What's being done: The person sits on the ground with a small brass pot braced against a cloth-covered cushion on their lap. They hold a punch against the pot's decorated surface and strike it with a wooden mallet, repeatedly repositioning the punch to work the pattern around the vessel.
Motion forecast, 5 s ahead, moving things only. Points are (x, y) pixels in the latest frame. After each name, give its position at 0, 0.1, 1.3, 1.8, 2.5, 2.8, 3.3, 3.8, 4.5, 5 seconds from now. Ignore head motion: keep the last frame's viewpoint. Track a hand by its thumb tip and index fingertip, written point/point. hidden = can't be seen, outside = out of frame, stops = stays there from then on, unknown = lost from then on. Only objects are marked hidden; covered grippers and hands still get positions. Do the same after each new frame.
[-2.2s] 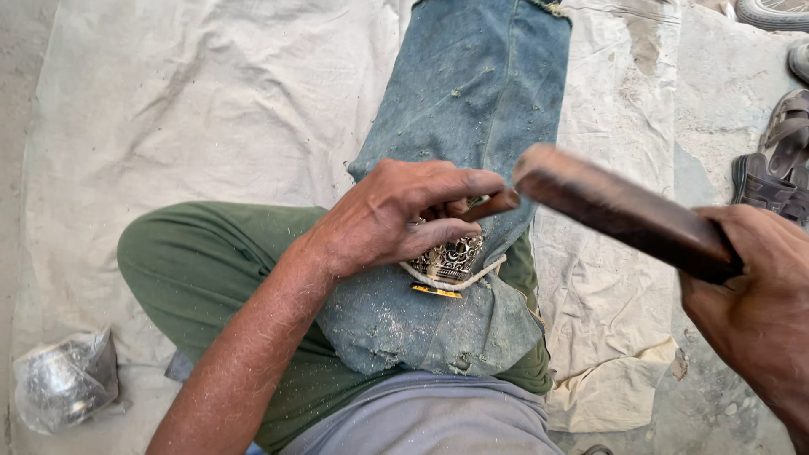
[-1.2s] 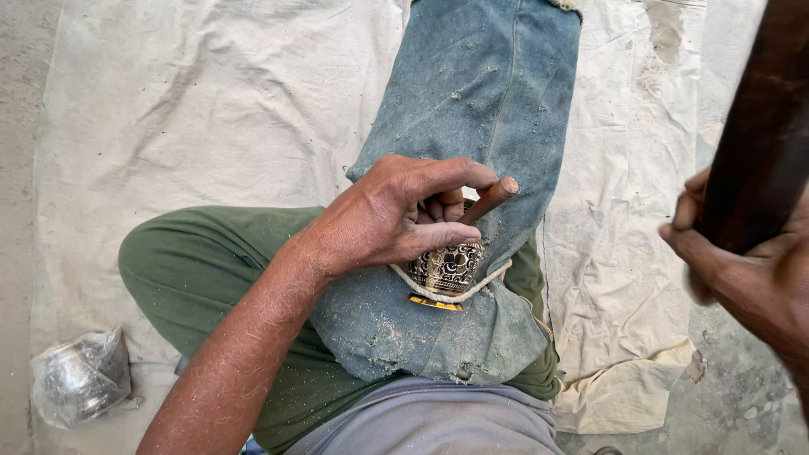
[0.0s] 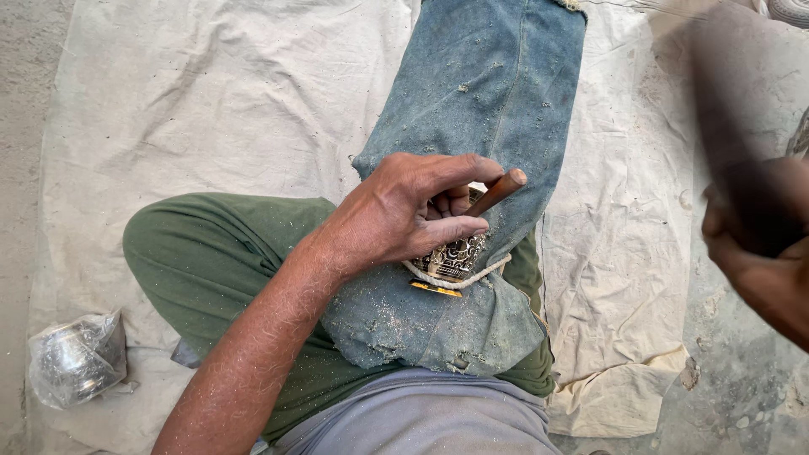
dark wooden mallet stick: (743, 164) (690, 175) (756, 61) (568, 141) (725, 30) (597, 90) (681, 133) (586, 161) (576, 150) (568, 167)
slender brown punch: (490, 198) (473, 186) (412, 189) (418, 203) (410, 193) (372, 193) (418, 201) (430, 208) (433, 197) (435, 197)
left hand: (480, 233)/(503, 175) (480, 223)/(492, 166) (433, 219)/(412, 173) (442, 223)/(419, 191) (436, 219)/(410, 197) (400, 204)/(376, 179) (450, 219)/(421, 206) (456, 228)/(425, 187) (456, 222)/(435, 184) (455, 220)/(437, 178)
right hand: (694, 230)/(699, 201) (698, 236)/(728, 194) (682, 138)/(690, 92) (675, 147)/(629, 104) (629, 118)/(620, 72) (639, 156)/(637, 82) (642, 208)/(674, 123) (683, 191)/(649, 104) (654, 188)/(638, 116) (638, 195)/(605, 112)

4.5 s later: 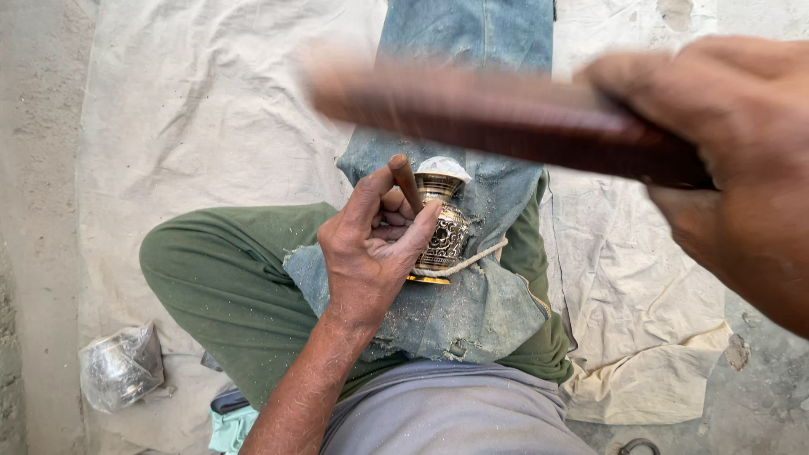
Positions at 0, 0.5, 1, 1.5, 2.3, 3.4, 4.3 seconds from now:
dark wooden mallet stick: (531, 123) (528, 141) (509, 122) (545, 76) (644, 88) (603, 242) (665, 200)
slender brown punch: (408, 187) (410, 186) (414, 186) (418, 185) (418, 188) (504, 221) (501, 207)
left hand: (434, 209)/(408, 174) (433, 208)/(410, 168) (436, 207)/(413, 169) (436, 206)/(417, 162) (436, 208)/(421, 167) (484, 247)/(524, 198) (485, 236)/(518, 180)
right hand: (616, 151)/(586, 78) (603, 160)/(555, 79) (600, 159)/(561, 82) (582, 159)/(558, 80) (591, 139)/(605, 72) (579, 287)/(597, 272) (609, 263)/(624, 229)

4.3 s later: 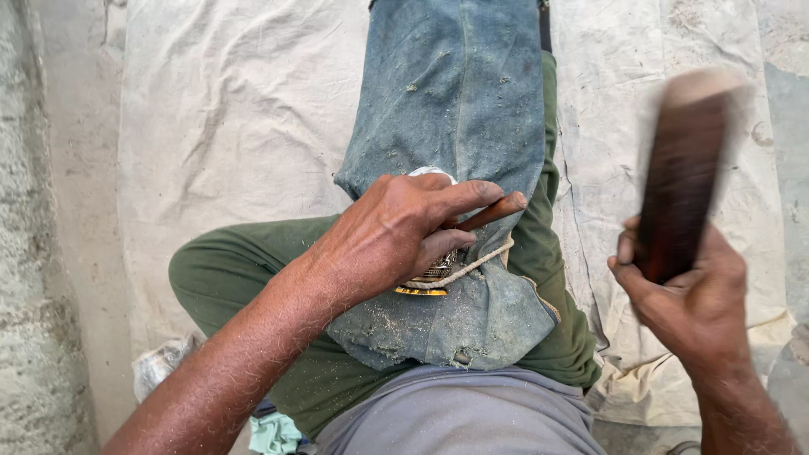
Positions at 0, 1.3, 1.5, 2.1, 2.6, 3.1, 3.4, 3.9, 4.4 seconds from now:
dark wooden mallet stick: (680, 190) (669, 120) (564, 165) (659, 134) (651, 160) (640, 158) (750, 107) (642, 104) (502, 49)
slender brown punch: (487, 215) (473, 204) (471, 203) (464, 201) (461, 199) (455, 199) (455, 196) (389, 202) (395, 207)
left hand: (474, 245)/(501, 186) (464, 238)/(478, 177) (462, 239)/(475, 179) (460, 235)/(465, 174) (454, 235)/(459, 171) (454, 235)/(456, 171) (449, 233)/(453, 170) (417, 225)/(388, 181) (423, 229)/(390, 189)
right hand: (621, 261)/(636, 224) (606, 211)/(625, 168) (601, 214)/(605, 179) (620, 223)/(652, 175) (657, 224)/(679, 176) (667, 218)/(677, 172) (666, 207)/(679, 155) (672, 168)/(679, 122) (659, 134)/(620, 103)

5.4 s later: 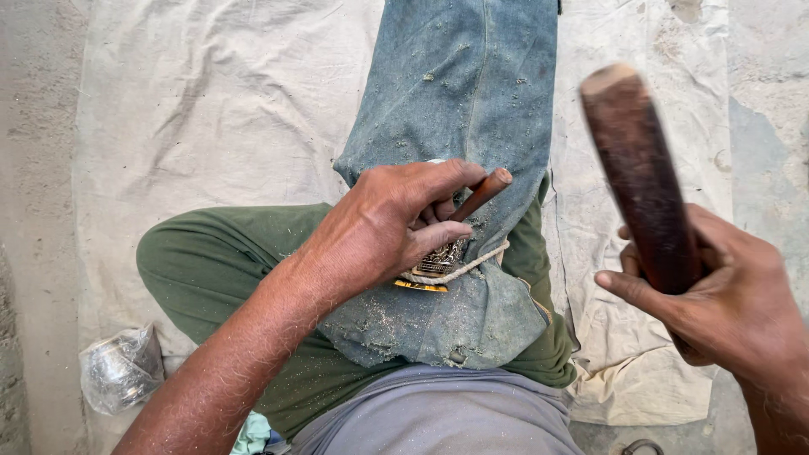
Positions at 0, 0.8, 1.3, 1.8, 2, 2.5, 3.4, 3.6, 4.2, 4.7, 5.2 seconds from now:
dark wooden mallet stick: (647, 202) (644, 227) (548, 261) (506, 262) (576, 262) (715, 146) (643, 52) (552, 104) (536, 120) (514, 87) (572, 64)
slender brown punch: (477, 198) (354, 226) (381, 224) (387, 231) (406, 209) (407, 186) (419, 189) (411, 189) (411, 187) (412, 186) (417, 185)
left hand: (470, 238)/(484, 178) (425, 222)/(418, 154) (388, 250)/(383, 201) (394, 258)/(384, 210) (423, 238)/(409, 188) (439, 211)/(406, 183) (442, 217)/(416, 165) (439, 213)/(408, 177) (438, 211)/(411, 165) (434, 208)/(409, 157) (437, 211)/(416, 163)
right hand: (615, 281)/(642, 246) (584, 288)/(600, 263) (492, 307)/(497, 255) (471, 299)/(476, 246) (536, 297)/(546, 246) (661, 222)/(674, 187) (657, 129)/(652, 63) (675, 147)/(642, 78) (670, 153)/(635, 103) (631, 155)/(617, 93) (630, 150)/(610, 99)

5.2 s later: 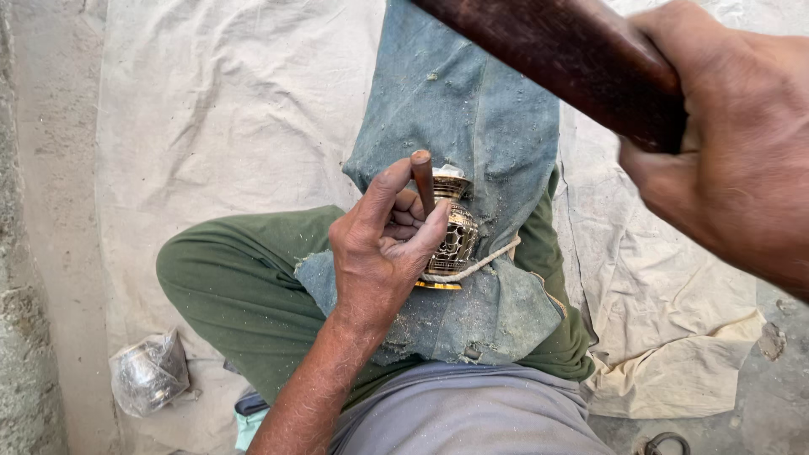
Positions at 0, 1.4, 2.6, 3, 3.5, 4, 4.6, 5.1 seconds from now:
dark wooden mallet stick: (575, 57) (552, 114) (569, 106) (576, 107) (595, 106) (584, 173) (657, 118) (617, 157)
slender brown punch: (425, 185) (422, 191) (447, 195) (447, 193) (456, 191) (458, 193) (467, 193) (490, 187)
left hand: (446, 210)/(423, 164) (442, 205)/(418, 160) (465, 212)/(449, 169) (461, 209)/(451, 162) (466, 206)/(456, 160) (468, 209)/(457, 169) (477, 211)/(466, 176) (501, 210)/(499, 152)
right hand: (637, 141)/(615, 90) (671, 162)/(666, 123) (644, 188)/(650, 136) (664, 187)/(671, 141) (666, 202)/(669, 150) (682, 221)/(683, 170) (669, 203)/(677, 165) (628, 217)/(642, 158)

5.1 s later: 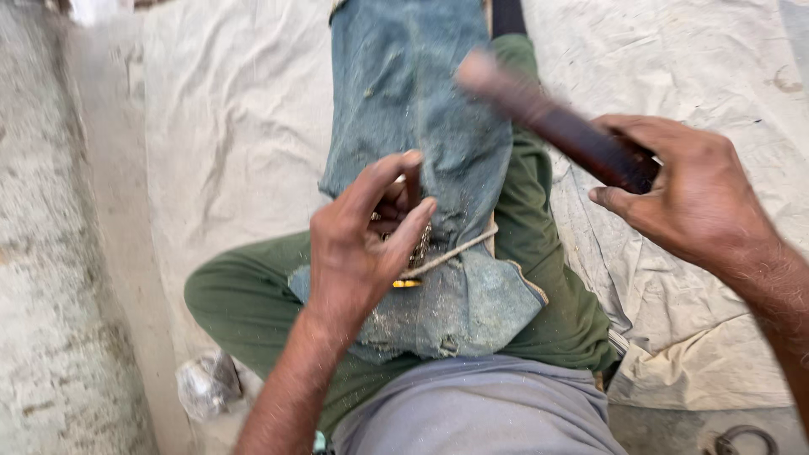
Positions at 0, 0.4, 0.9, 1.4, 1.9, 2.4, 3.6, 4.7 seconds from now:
dark wooden mallet stick: (569, 129) (590, 178) (675, 138) (595, 163) (574, 185) (596, 203) (686, 222) (746, 265)
slender brown punch: (412, 183) (437, 178) (438, 179) (441, 179) (442, 186) (393, 165) (440, 195) (445, 207)
left hand: (430, 203)/(411, 150) (443, 207)/(449, 149) (438, 208)/(443, 159) (436, 210)/(454, 153) (437, 207)/(450, 156) (414, 194)/(398, 137) (435, 224)/(452, 180) (424, 239)/(468, 181)
right hand: (592, 189)/(595, 125) (569, 251)/(591, 209) (598, 210)/(617, 180) (599, 227)/(620, 205) (616, 236)/(626, 202) (584, 256)/(606, 230) (610, 281)/(646, 269) (615, 316)/(646, 300)

